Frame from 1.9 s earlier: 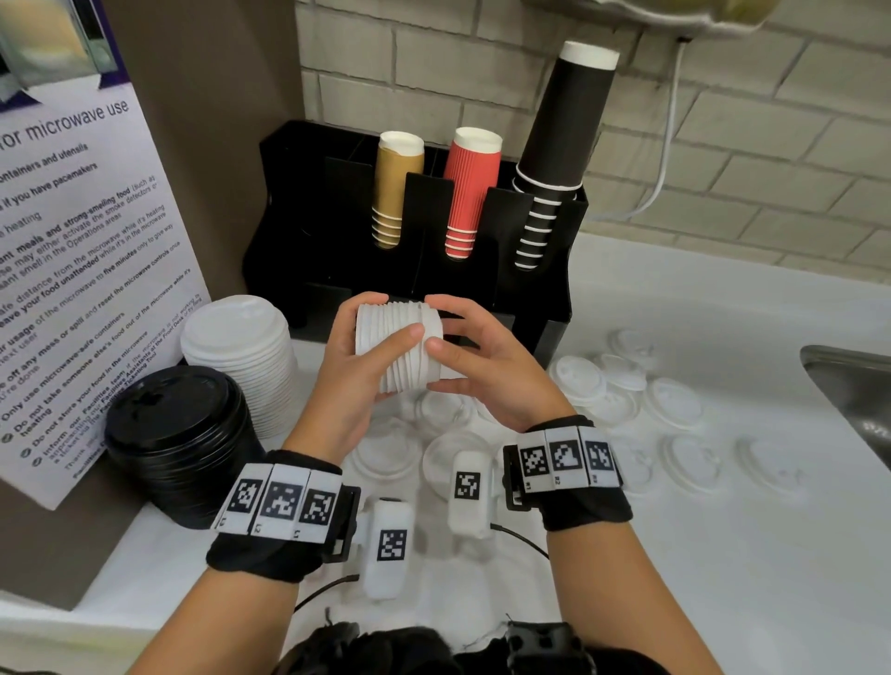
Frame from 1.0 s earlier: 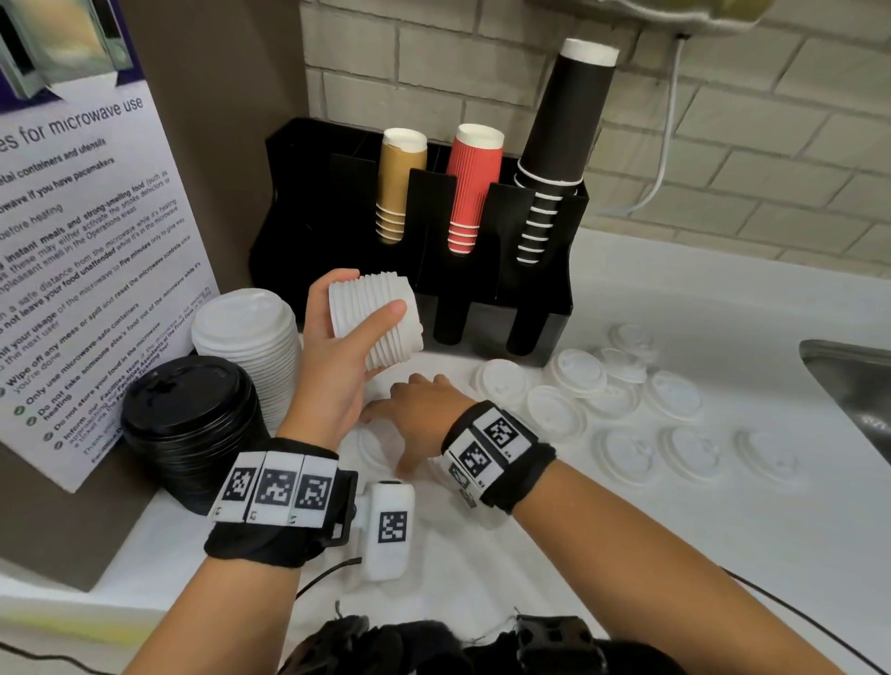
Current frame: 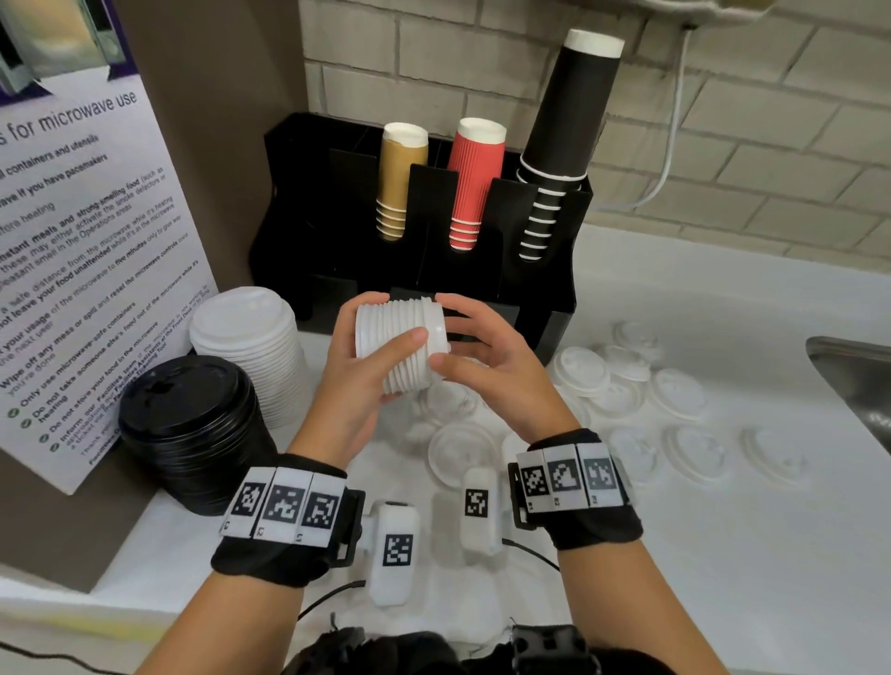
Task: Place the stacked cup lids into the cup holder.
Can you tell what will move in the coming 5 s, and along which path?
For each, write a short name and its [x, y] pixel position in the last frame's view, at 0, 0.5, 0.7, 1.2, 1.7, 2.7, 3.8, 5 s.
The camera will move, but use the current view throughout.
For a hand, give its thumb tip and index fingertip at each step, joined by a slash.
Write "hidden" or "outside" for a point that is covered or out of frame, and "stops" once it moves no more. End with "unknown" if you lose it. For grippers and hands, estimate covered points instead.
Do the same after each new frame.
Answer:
stack of small white lids: [400, 344] [401, 400] [405, 417] [411, 426] [416, 421] [411, 421] [426, 419] [427, 417]
small white lid: [450, 402] [450, 402] [450, 402] [450, 402] [458, 398] [412, 401] hidden hidden
small white lid: [511, 381] [511, 381] [511, 381] [511, 381] [511, 381] [511, 381] [474, 379] [506, 382]
left hand: [426, 331]/[390, 294] [384, 361]/[396, 370] [386, 367]/[396, 385] [417, 397]/[405, 355] [417, 454]/[412, 381] [414, 456]/[401, 387] [434, 447]/[422, 384] [434, 448]/[424, 370]
right hand: [430, 354]/[438, 296] [402, 398]/[421, 371] [396, 418]/[405, 379] [467, 354]/[447, 341] [454, 433]/[432, 387] [399, 424]/[397, 375] [488, 363]/[495, 354] [495, 379]/[515, 345]

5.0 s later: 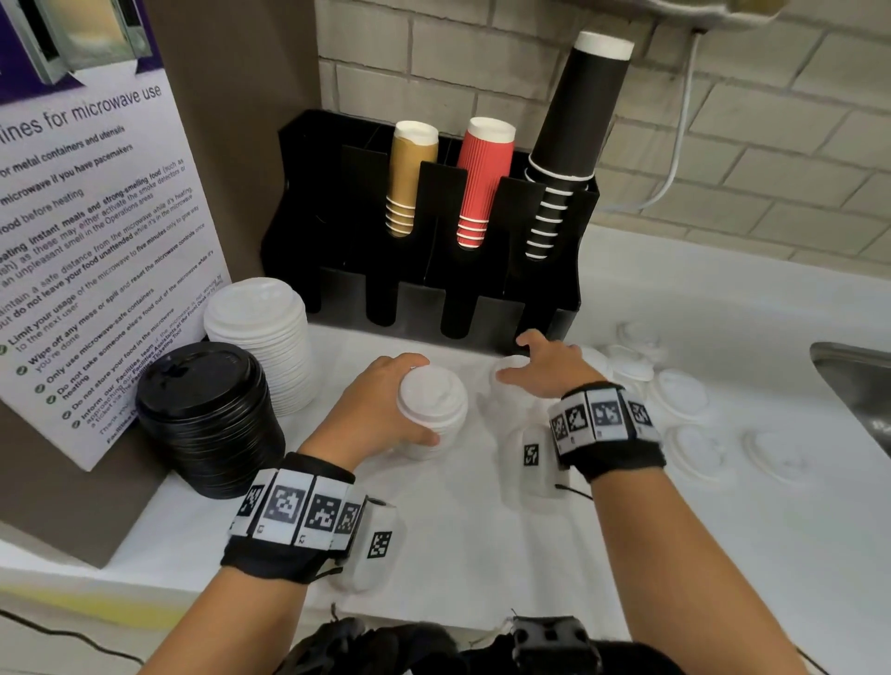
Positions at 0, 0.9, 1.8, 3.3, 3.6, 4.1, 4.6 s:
stack of small white lids: [432, 409] [436, 407] [439, 403] [440, 401] [442, 402] [462, 404] [468, 408]
small white lid: [475, 450] [475, 450] [475, 450] [475, 450] [528, 444] [531, 410] [477, 388]
small white lid: [511, 374] [469, 373] hidden hidden hidden hidden hidden
left hand: [439, 439]/[429, 363] [441, 434]/[436, 355] [441, 433]/[429, 342] [440, 430]/[429, 344] [449, 427]/[440, 350] [468, 431]/[460, 356] [483, 438]/[447, 330]
right hand: [499, 374]/[520, 341] [461, 397]/[458, 348] [491, 376]/[496, 345] [488, 401]/[492, 369] [527, 483]/[513, 421] [524, 433]/[525, 379] [464, 408]/[462, 360]

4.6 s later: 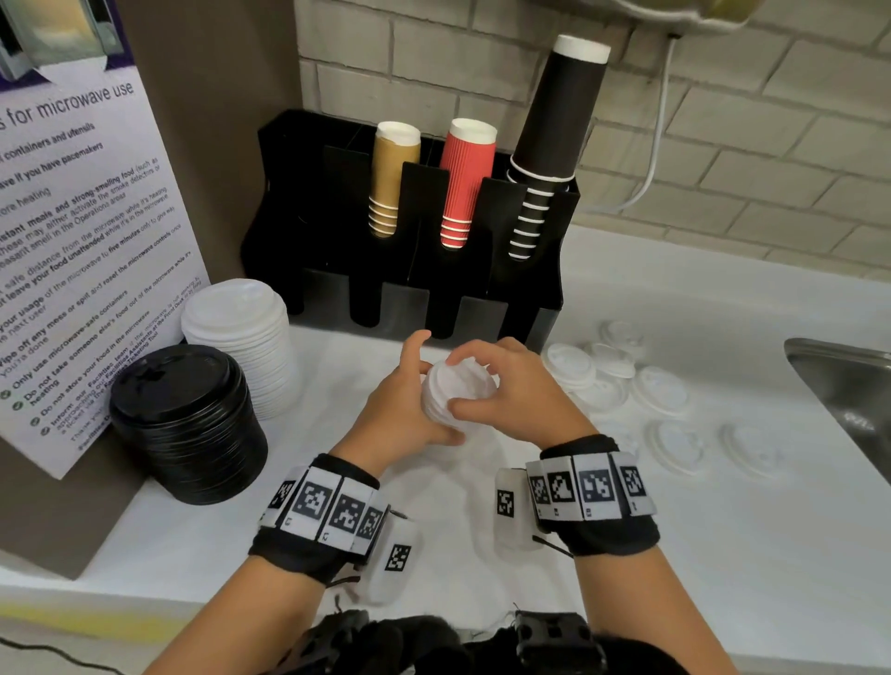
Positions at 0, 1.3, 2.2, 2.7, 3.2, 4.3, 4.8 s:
stack of small white lids: [452, 408] [456, 407] [458, 408] [461, 407] [494, 397] [512, 386] [515, 385]
small white lid: hidden [536, 361] [462, 386] hidden hidden hidden hidden
small white lid: [569, 365] [569, 365] [569, 365] [563, 358] [571, 349] stops
left hand: [467, 437]/[431, 330] [465, 425]/[447, 356] [467, 429]/[440, 334] [466, 429]/[460, 377] [504, 413]/[495, 370] [520, 407]/[506, 355] [528, 405]/[512, 357]
right hand: [448, 407]/[445, 360] [518, 384]/[524, 324] [457, 408]/[455, 370] [540, 355]/[561, 345] [563, 348]/[579, 335] [552, 348]/[559, 333] [558, 355]/[578, 328]

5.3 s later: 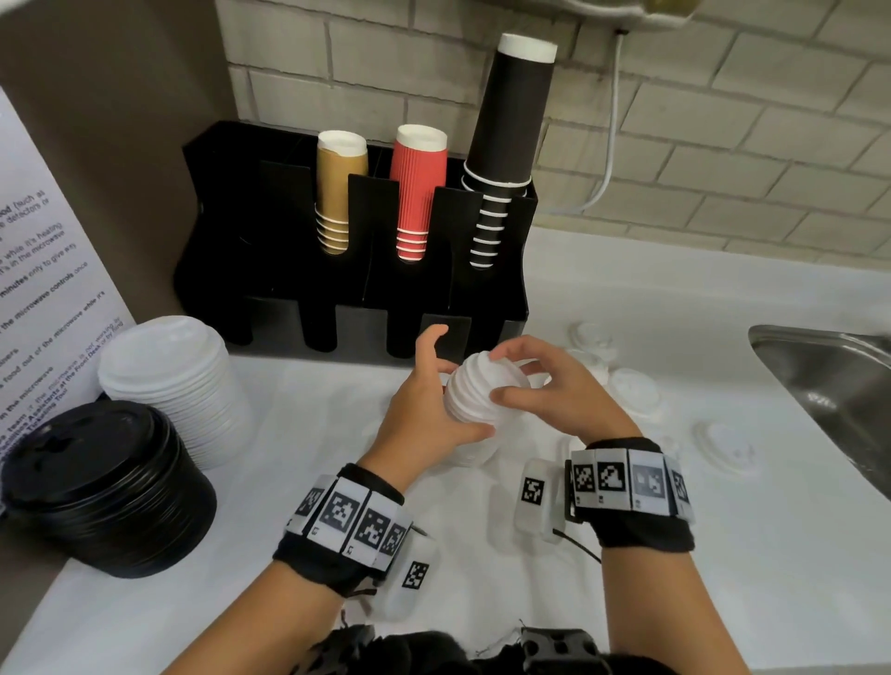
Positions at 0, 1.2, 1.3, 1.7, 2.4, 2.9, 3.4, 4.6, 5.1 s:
stack of small white lids: [477, 418] [481, 408] [481, 409] [483, 408] [486, 415] [490, 412] stops
small white lid: hidden [565, 388] [569, 395] [549, 330] [501, 385] [498, 384] [504, 383] hidden hidden
small white lid: hidden hidden hidden hidden hidden hidden hidden [580, 453] [539, 379]
left hand: [496, 429]/[447, 326] [502, 416]/[479, 376] [501, 419]/[480, 373] [505, 423]/[481, 362] [512, 419]/[476, 359] [513, 422]/[481, 355] [513, 418]/[468, 338] [508, 426]/[494, 371] [512, 422]/[493, 374]
right hand: [491, 393]/[491, 360] [546, 417]/[557, 418] [549, 397]/[554, 381] [590, 333]/[597, 307] [496, 412]/[506, 365] [502, 422]/[489, 380] [489, 405]/[507, 377] [566, 491]/[559, 430] [536, 385]/[549, 353]

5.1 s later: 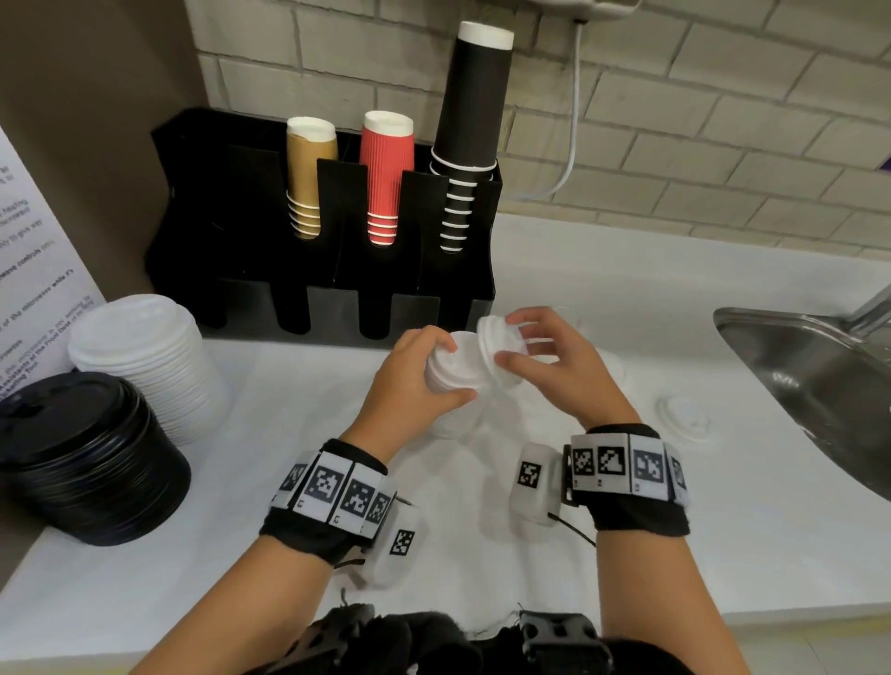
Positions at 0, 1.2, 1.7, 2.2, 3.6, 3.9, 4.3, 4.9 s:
stack of small white lids: [458, 383] [465, 378] [492, 374] [491, 372] [500, 372] stops
small white lid: hidden [607, 421] [559, 342] [508, 344] hidden hidden hidden hidden
small white lid: [686, 418] [686, 418] [686, 418] [686, 418] [645, 368] [538, 338] [511, 347] hidden
left hand: [474, 392]/[456, 347] [475, 397]/[459, 344] [504, 387]/[486, 343] [512, 385]/[453, 297] [514, 381]/[495, 339] [520, 384]/[483, 317] [518, 383]/[459, 304] [512, 383]/[486, 344]
right hand: [496, 356]/[507, 325] [597, 420]/[611, 395] [557, 338]/[559, 321] [483, 359]/[498, 310] [631, 369]/[642, 346] [530, 344]/[530, 315] [502, 358]/[495, 331] [542, 349]/[549, 336]

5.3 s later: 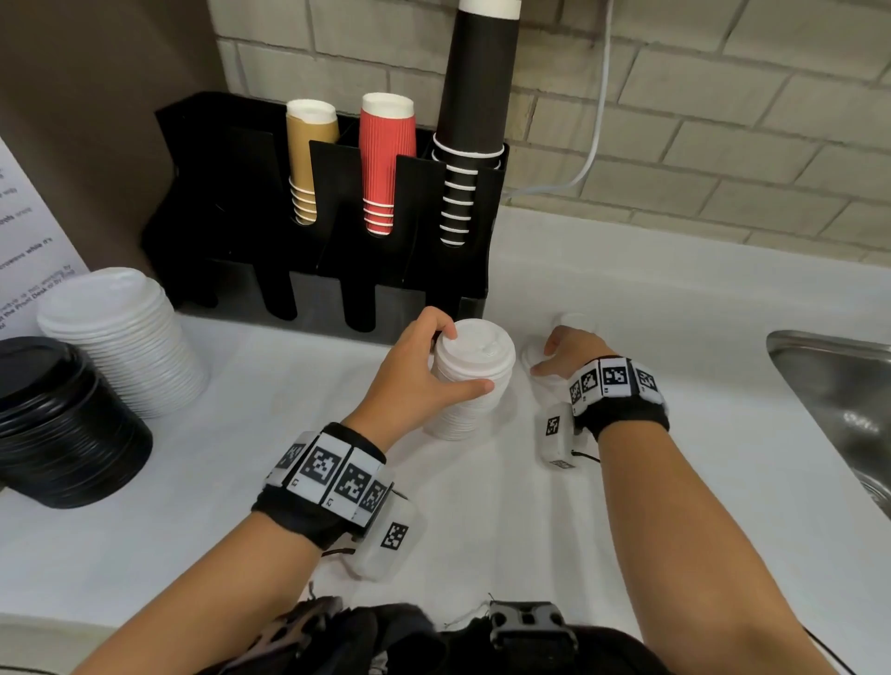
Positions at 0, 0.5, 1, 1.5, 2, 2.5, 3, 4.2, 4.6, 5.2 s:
stack of small white lids: [469, 376] [470, 376] [470, 376] [470, 371] [467, 366] [467, 372] [468, 378] hidden hidden [476, 354]
small white lid: [540, 356] [497, 322] [479, 341] [479, 339] hidden hidden hidden hidden hidden hidden
large white lid: hidden hidden hidden hidden [596, 374] [546, 325] [479, 335] [80, 265] [73, 289] [92, 294]
left hand: [488, 383]/[455, 342] [494, 388]/[448, 302] [496, 386]/[439, 288] [493, 389]/[470, 314] [486, 379]/[468, 328] [491, 383]/[457, 297] [495, 381]/[446, 280] unknown
right hand: [534, 371]/[549, 350] [501, 327]/[498, 305] [477, 362]/[466, 325] [473, 369]/[472, 326] [579, 389]/[589, 356] [545, 329]/[551, 294] [477, 358]/[475, 328] [78, 284]/[65, 253] [66, 317]/[60, 286] [392, 129]/[404, 109]

